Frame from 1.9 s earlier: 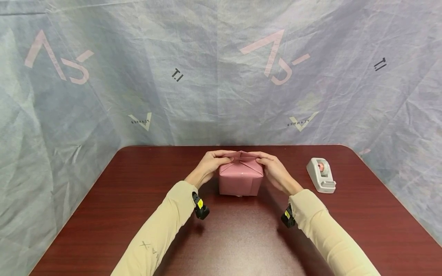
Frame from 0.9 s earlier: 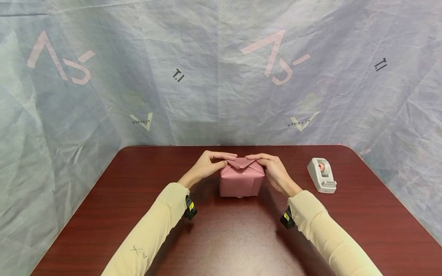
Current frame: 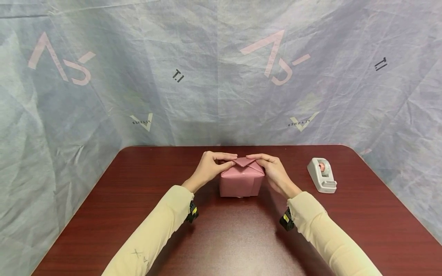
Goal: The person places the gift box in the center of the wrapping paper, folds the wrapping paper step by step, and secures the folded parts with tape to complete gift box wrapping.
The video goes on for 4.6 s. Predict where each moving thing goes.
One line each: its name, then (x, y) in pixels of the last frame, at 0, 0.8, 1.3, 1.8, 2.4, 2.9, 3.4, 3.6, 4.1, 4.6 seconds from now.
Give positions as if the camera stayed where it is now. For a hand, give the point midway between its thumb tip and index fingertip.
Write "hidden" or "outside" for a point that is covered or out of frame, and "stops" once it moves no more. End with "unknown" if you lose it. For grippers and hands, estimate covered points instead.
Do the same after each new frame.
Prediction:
left hand: (236, 161) (235, 172) (233, 175) (234, 177) (237, 175) (237, 172) (236, 161) stops
right hand: (252, 157) (250, 159) (250, 159) (252, 157) (253, 155) (251, 158) (251, 159) (251, 159) (273, 159) (312, 170)

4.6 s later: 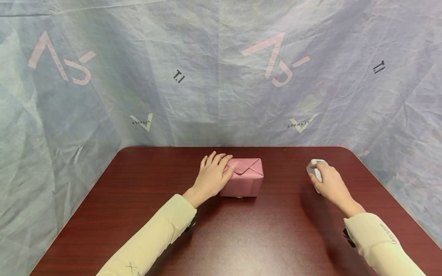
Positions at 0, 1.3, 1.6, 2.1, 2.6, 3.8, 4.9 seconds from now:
right hand: (312, 171) (330, 184) (330, 184) (330, 184) (329, 183) (335, 180) (335, 190)

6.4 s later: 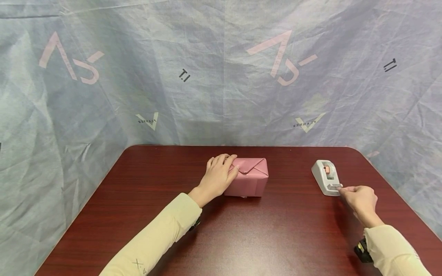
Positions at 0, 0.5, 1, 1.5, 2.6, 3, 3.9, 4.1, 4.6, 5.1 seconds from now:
piece of clear tape: (337, 187) (338, 189) (333, 181) (302, 171) (260, 164) (253, 167) (248, 170) stops
right hand: (343, 192) (343, 196) (338, 184) (306, 172) (262, 165) (256, 167) (252, 170) (250, 170) (250, 172) (249, 173)

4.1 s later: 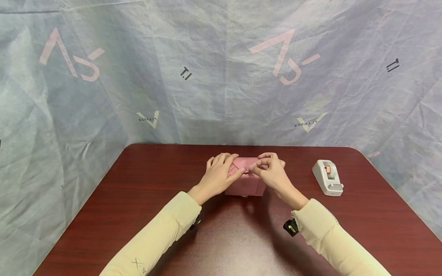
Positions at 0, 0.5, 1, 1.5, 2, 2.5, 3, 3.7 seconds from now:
right hand: (252, 169) (252, 171) (251, 173) (252, 170) (251, 173) (250, 176) (263, 161) (261, 172)

